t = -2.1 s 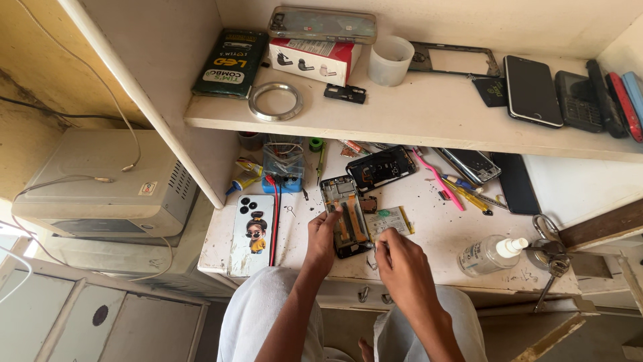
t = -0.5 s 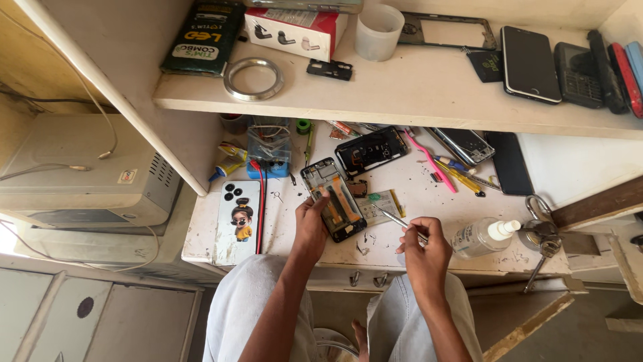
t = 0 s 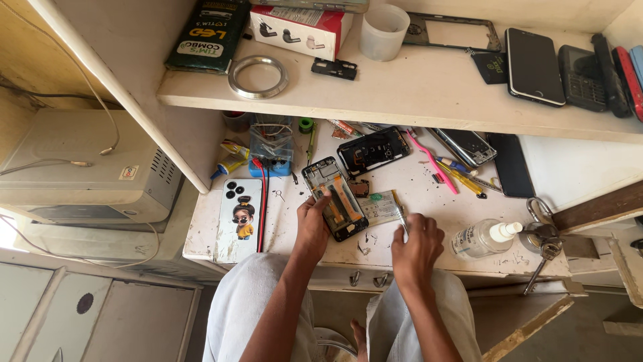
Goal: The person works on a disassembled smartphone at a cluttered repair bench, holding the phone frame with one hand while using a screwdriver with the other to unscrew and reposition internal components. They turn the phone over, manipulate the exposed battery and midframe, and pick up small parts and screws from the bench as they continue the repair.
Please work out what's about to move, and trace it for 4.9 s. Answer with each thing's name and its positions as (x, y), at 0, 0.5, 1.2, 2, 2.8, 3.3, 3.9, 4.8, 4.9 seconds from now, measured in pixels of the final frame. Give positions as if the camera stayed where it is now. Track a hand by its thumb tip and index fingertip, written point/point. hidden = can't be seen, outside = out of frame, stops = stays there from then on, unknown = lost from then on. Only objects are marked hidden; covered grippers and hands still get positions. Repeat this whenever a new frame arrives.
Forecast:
silver precision screwdriver: (401, 215) (375, 240) (379, 234) (407, 228) stops
left hand: (327, 191)/(333, 193) (331, 191)/(339, 194) (332, 192)/(339, 194) (335, 196)/(344, 197) (336, 197)/(345, 199) (335, 200)/(343, 198) (328, 195)/(338, 195) stops
right hand: (400, 228)/(406, 220) (362, 229)/(363, 222) (368, 224)/(367, 217) (397, 166)/(395, 164) (390, 212)/(388, 206) (376, 227)/(373, 218) (377, 228)/(372, 212) (362, 234)/(360, 218) (363, 235)/(361, 217)

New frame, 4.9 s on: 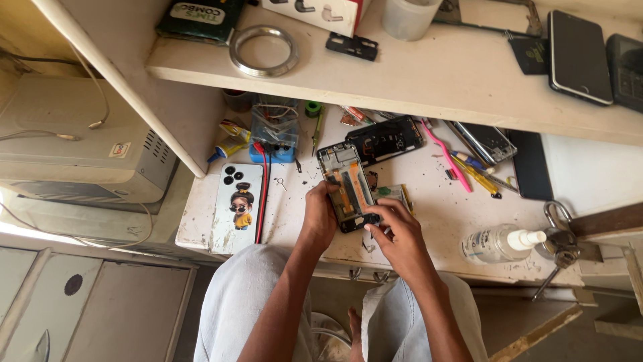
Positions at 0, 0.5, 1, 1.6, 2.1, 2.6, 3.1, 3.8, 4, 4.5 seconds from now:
open phone frame with orange flex cables: (347, 186) (346, 186) (348, 187) (347, 187) (348, 191) (352, 198) (352, 200) (354, 199) stops
small black speaker module: (359, 221) (357, 223) (359, 223) (358, 223) (357, 227) (363, 232) (364, 234) stops
black phone back cover: (385, 140) (385, 140) (385, 140) (385, 140) (385, 140) (385, 140) (385, 140) (364, 144) (364, 145) (372, 150)
left hand: (331, 182)/(342, 182) (330, 183)/(340, 184) (340, 189)/(345, 188) (339, 192)/(347, 191) (340, 196)/(350, 192) (341, 200)/(350, 198) (341, 201)/(351, 200) (345, 202)/(353, 201) stops
right hand: (367, 228)/(366, 210) (364, 227)/(364, 210) (366, 227)/(367, 211) (366, 227)/(368, 213) (372, 209)/(376, 209) (376, 107)/(377, 98) (361, 105)/(365, 91) (351, 115)/(348, 107) (347, 116)/(343, 109) (365, 114)/(364, 100)

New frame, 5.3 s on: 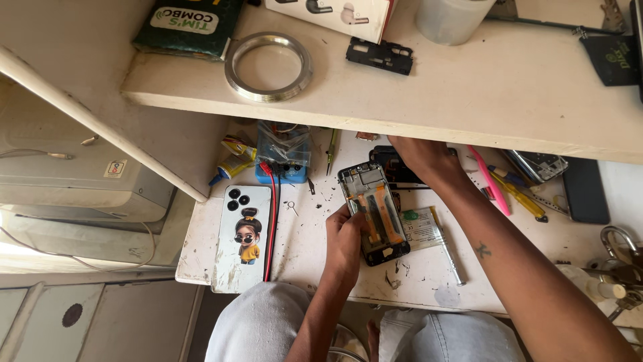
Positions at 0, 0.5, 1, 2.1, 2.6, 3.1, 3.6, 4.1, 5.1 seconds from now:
open phone frame with orange flex cables: (374, 213) (376, 206) (369, 193) (375, 175) (384, 186) (394, 208) (383, 208) (388, 212) (376, 200)
metal tweezers: hidden (465, 208) (476, 246) (475, 266) (465, 259) (441, 240) (429, 219) (422, 219) (442, 228)
small black speaker module: (388, 253) (390, 245) (381, 233) (381, 222) (377, 232) (371, 250) (371, 246) (374, 252) (374, 243)
black phone back cover: (400, 169) (422, 183) stops
left hand: (362, 216)/(372, 217) (369, 207)/(376, 207) (369, 195)/(370, 183) (375, 182)/(377, 176) (382, 192)/(387, 186) (388, 213)/(396, 199) (382, 205)/(387, 193) (388, 193)/(380, 205) (374, 183)/(377, 195)
right hand: (395, 120)/(391, 116) (462, 204)/(470, 198) (500, 232)/(501, 234) (485, 240)/(490, 234) (483, 233)/(480, 230) (459, 210)/(451, 212) (443, 191)/(433, 196) (431, 189)/(421, 194) (457, 198)/(448, 203)

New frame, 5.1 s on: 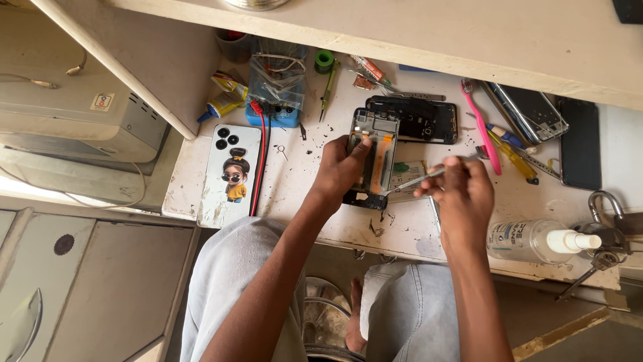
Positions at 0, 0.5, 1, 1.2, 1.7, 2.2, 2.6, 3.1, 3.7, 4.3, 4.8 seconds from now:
open phone frame with orange flex cables: (371, 158) (377, 158) (386, 152) (388, 147) (387, 140) (380, 136) (381, 136) (379, 131) (380, 129) (389, 138) (390, 143)
silver precision screwdriver: (436, 213) (436, 213) (436, 213) (436, 213) (436, 213) (430, 195) (430, 183) (375, 214) (377, 212) (379, 207) (372, 209)
metal tweezers: (430, 176) (444, 185) (459, 197) (475, 196) (428, 195) (400, 193) stops
small black speaker module: (365, 200) (372, 201) (380, 201) (383, 198) (383, 193) (380, 188) (381, 188) (381, 184) (380, 183) (381, 189) (383, 193)
left hand: (370, 139)/(372, 153) (373, 139)/(375, 150) (367, 132)/(382, 138) (365, 126)/(385, 136) (361, 119)/(383, 129) (354, 115)/(376, 122) (356, 116)/(377, 121) (354, 112)/(374, 118) (354, 111)/(374, 119) (367, 119)/(385, 122) (370, 124)/(389, 131)
right hand: (452, 157)/(442, 163) (476, 171)/(469, 179) (499, 191)/(490, 194) (518, 195)/(507, 198) (439, 190)/(441, 187) (439, 208)/(453, 205) (451, 192)/(460, 189) (409, 223)/(413, 211) (403, 221)/(408, 210) (403, 207)/(415, 207) (400, 218)/(407, 215)

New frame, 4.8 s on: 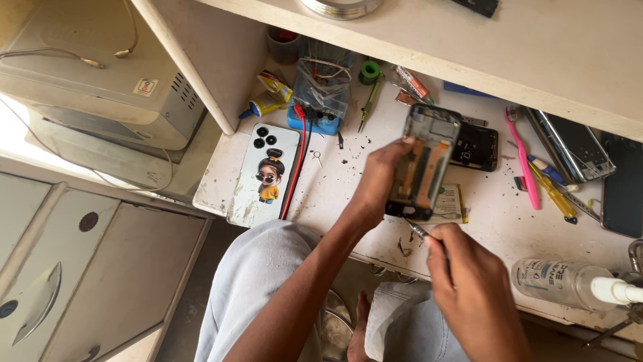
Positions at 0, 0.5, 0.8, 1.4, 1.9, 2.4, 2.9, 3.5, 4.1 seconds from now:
silver precision screwdriver: (424, 234) (413, 235) (420, 241) (429, 231) (435, 232) (439, 237) (438, 236) (440, 234) (453, 235)
left hand: (406, 140)/(422, 149) (412, 144)/(425, 157) (416, 146)/(430, 160) (422, 146)/(431, 158) (421, 143)/(432, 156) (421, 142)/(431, 155) (421, 143)/(432, 153) stops
right hand: (429, 240)/(437, 238) (423, 259)/(421, 242) (425, 264)/(428, 246) (431, 235)/(444, 215) (436, 235)/(454, 219) (438, 239)/(452, 225) (442, 237)/(451, 227) (445, 241)/(451, 227) (465, 239)/(473, 233)

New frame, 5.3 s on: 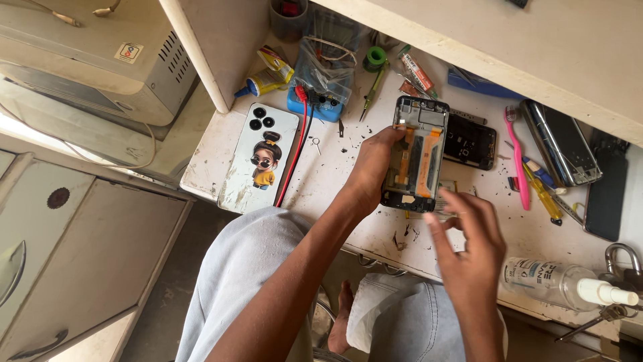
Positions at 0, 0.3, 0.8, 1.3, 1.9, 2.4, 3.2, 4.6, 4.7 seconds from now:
open phone frame with orange flex cables: (415, 154) (418, 158) (416, 161) (414, 161) (407, 157) (407, 156) (393, 144) (401, 150) (404, 151)
small black speaker module: (408, 201) (406, 205) (403, 207) (423, 202) (457, 191) (461, 182) (456, 164) (445, 157) (445, 157)
left hand: (397, 129)/(414, 137) (403, 133)/(417, 142) (405, 137)/(417, 144) (402, 135)/(415, 144) (393, 134)/(407, 142) (392, 130)/(406, 139) (374, 120)/(389, 128) (385, 125)/(398, 137) (385, 126)/(400, 138)
right hand: (430, 218)/(441, 195) (416, 221)/(424, 197) (413, 223)/(421, 201) (431, 219)/(439, 199) (457, 209)/(469, 199) (461, 192)/(470, 180) (453, 173)/(462, 162) (463, 177)/(460, 173) (454, 178)/(448, 174)

